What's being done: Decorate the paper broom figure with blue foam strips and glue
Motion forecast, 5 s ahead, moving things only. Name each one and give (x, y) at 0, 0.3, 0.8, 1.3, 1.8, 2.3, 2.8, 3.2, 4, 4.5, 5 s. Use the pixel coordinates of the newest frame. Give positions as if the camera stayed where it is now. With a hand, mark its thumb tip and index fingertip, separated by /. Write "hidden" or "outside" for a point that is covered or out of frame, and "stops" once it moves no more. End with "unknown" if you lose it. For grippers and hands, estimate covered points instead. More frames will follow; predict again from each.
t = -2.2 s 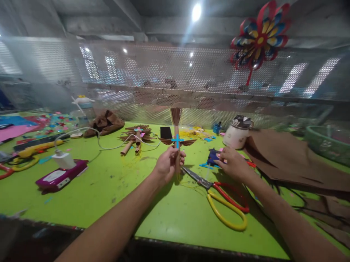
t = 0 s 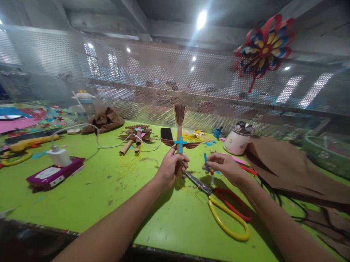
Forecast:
brown paper broom figure with wings: (180, 143) (183, 144) (185, 144) (187, 145) (188, 147) (188, 147) (189, 147) (188, 147) (187, 145) (190, 146) (192, 148)
blue foam strip: (206, 163) (205, 161) (201, 164) (202, 164) (202, 164) (203, 165) (204, 165) (203, 164) (201, 168) (201, 168) (203, 166)
left hand: (185, 160)/(183, 153) (187, 160)/(183, 155) (197, 162)/(188, 153) (198, 163)/(189, 155) (196, 165)/(191, 156) (199, 166)/(193, 156) (199, 166)/(193, 157) (199, 167)/(191, 158) (200, 165)/(193, 153) (202, 166)/(195, 156) (202, 166)/(197, 156)
right hand: (206, 162)/(207, 164) (208, 166)/(208, 165) (207, 167)/(202, 161) (203, 166)/(204, 169) (205, 165)/(207, 170) (216, 157)/(210, 160) (205, 166)/(208, 173) (208, 169)/(205, 162) (207, 174)/(205, 172) (205, 173)/(205, 176) (204, 170)/(206, 175)

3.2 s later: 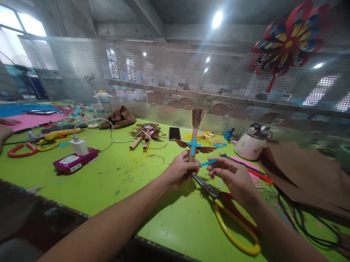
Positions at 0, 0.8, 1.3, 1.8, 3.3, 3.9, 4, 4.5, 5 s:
blue foam strip: (208, 163) (205, 167) (205, 168) (208, 166) (204, 168) stops
right hand: (213, 169)/(210, 161) (211, 174)/(210, 172) (209, 172)/(209, 176) (208, 170)/(211, 175) (204, 172)/(206, 177) stops

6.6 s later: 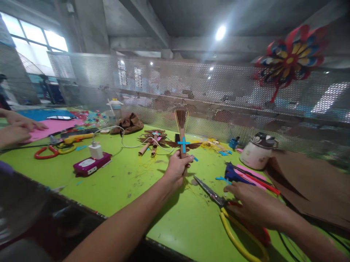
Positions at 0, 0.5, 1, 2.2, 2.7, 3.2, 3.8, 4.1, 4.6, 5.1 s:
brown paper broom figure with wings: (183, 143) (179, 140) (172, 137) (176, 140) (176, 140) (176, 141) stops
large scissors with yellow and red handles: (223, 205) (222, 205) (219, 180) (214, 186) (212, 186) (213, 187) stops
blue foam strip: (196, 159) (192, 155) (190, 149) (194, 151) (194, 152) (195, 152) (196, 152) (197, 153) (197, 153) hidden
left hand: (195, 157)/(188, 154) (192, 153)/(185, 149) (188, 147)/(181, 144) (192, 151)/(186, 148) (192, 150)/(186, 148) (192, 151)/(186, 148) (194, 153)/(188, 150) stops
right hand: (233, 204)/(228, 198) (244, 226)/(225, 207) (215, 194)/(213, 187) (210, 190)/(208, 187) (209, 190)/(207, 188) (209, 190)/(207, 188) (208, 190)/(208, 187) (208, 192)/(207, 187) (209, 191)/(208, 185) (210, 190)/(211, 191)

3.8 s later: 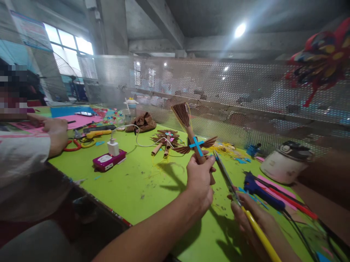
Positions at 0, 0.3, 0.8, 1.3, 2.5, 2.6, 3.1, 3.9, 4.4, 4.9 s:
brown paper broom figure with wings: (196, 144) (196, 144) (197, 144) (196, 145) (229, 163) (228, 162) (227, 162) (225, 160) (226, 161) (227, 161)
large scissors with yellow and red handles: (238, 202) (240, 203) (239, 203) (239, 200) (242, 211) stops
blue foam strip: (217, 158) (217, 159) (217, 159) hidden (236, 186) (238, 185) (242, 187) (240, 186) (241, 185) (243, 184)
left hand: (214, 158)/(207, 154) (215, 159)/(207, 155) (215, 158)/(207, 155) (213, 159)/(206, 155) (243, 190)/(232, 178) (243, 188)/(233, 179) (244, 186)/(236, 180) (242, 184)/(231, 176) (242, 185)/(232, 176) (244, 189)/(232, 178)
right hand: (232, 203)/(228, 198) (231, 205)/(228, 198) (232, 204)/(229, 196) (232, 203)/(232, 204) (239, 185)/(237, 189) (242, 184)/(240, 188) (247, 186)/(244, 187) (245, 187)/(242, 191) (244, 187)/(241, 188) (247, 184)/(246, 189)

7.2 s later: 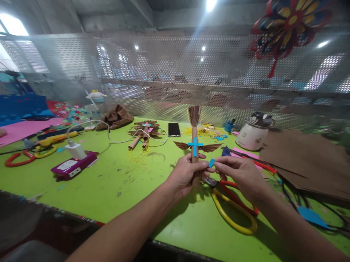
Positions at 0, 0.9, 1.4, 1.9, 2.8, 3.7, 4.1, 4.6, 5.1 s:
brown paper broom figure with wings: (195, 144) (192, 142) (199, 146) (196, 144) (197, 147) (206, 152) stops
blue foam strip: (212, 163) (213, 165) (212, 167) (213, 163) (221, 153) (214, 149) stops
small blue foam piece: hidden (207, 158) (211, 164) (210, 164) (211, 166) (219, 174) (220, 175) stops
left hand: (210, 165)/(203, 158) (207, 161)/(200, 156) (211, 166)/(204, 159) (211, 165)/(203, 158) (212, 167)/(204, 161) (221, 175)/(211, 168) (221, 176)/(212, 169) (223, 176)/(212, 169) (224, 177)/(213, 169)
right hand: (214, 165)/(212, 166) (215, 162)/(216, 168) (212, 164)/(216, 171) (214, 162)/(214, 165) (226, 155)/(228, 159) (220, 148)/(219, 153) stops

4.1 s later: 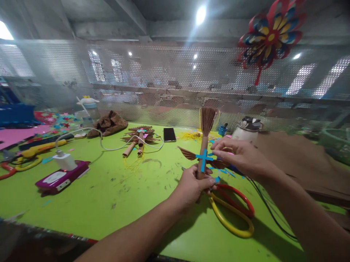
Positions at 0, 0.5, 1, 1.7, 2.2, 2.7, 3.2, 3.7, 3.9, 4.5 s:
small blue foam piece: (217, 180) (218, 180) (219, 180) (220, 182) stops
left hand: (218, 181)/(209, 174) (220, 181)/(209, 174) (221, 181)/(210, 174) (223, 183)/(212, 176) (223, 183)/(212, 176) (224, 184)/(214, 177) stops

